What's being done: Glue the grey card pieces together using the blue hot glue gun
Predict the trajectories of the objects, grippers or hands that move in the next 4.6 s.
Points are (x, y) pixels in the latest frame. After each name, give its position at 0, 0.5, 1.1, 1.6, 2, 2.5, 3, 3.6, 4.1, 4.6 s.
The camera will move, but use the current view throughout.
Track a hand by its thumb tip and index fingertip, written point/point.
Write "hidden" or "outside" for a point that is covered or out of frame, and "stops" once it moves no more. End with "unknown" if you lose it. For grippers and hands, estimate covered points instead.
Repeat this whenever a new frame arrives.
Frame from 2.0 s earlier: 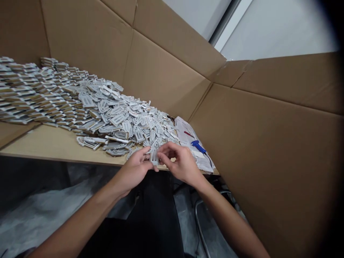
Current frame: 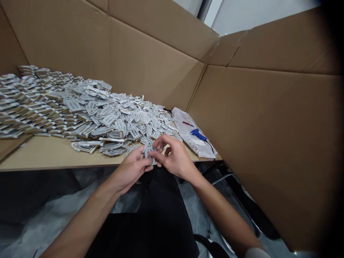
small stack of grey card pieces: (149, 152) (148, 153) (147, 161) (149, 161) (149, 155) (142, 153) (130, 145) (133, 148) (134, 149) (137, 150)
blue hot glue gun: (198, 135) (198, 135) (198, 135) (198, 135) (198, 135) (198, 135) (198, 135) (198, 133) (192, 124) (177, 128)
left hand: (159, 161)/(160, 151) (155, 151)/(156, 148) (152, 157)/(154, 158) (154, 158)/(155, 158) (153, 153)/(152, 145) (153, 155)/(150, 149) (143, 152)/(139, 143) (144, 152)/(141, 147) (143, 152)/(142, 150) (146, 154)/(144, 150)
right hand: (150, 153)/(155, 150) (154, 155)/(159, 154) (153, 163)/(153, 167) (155, 163)/(150, 165) (164, 167)/(149, 166) (157, 177)/(141, 166) (171, 168)/(168, 168) (199, 139)/(201, 136) (189, 129)/(190, 126) (175, 138)/(179, 135)

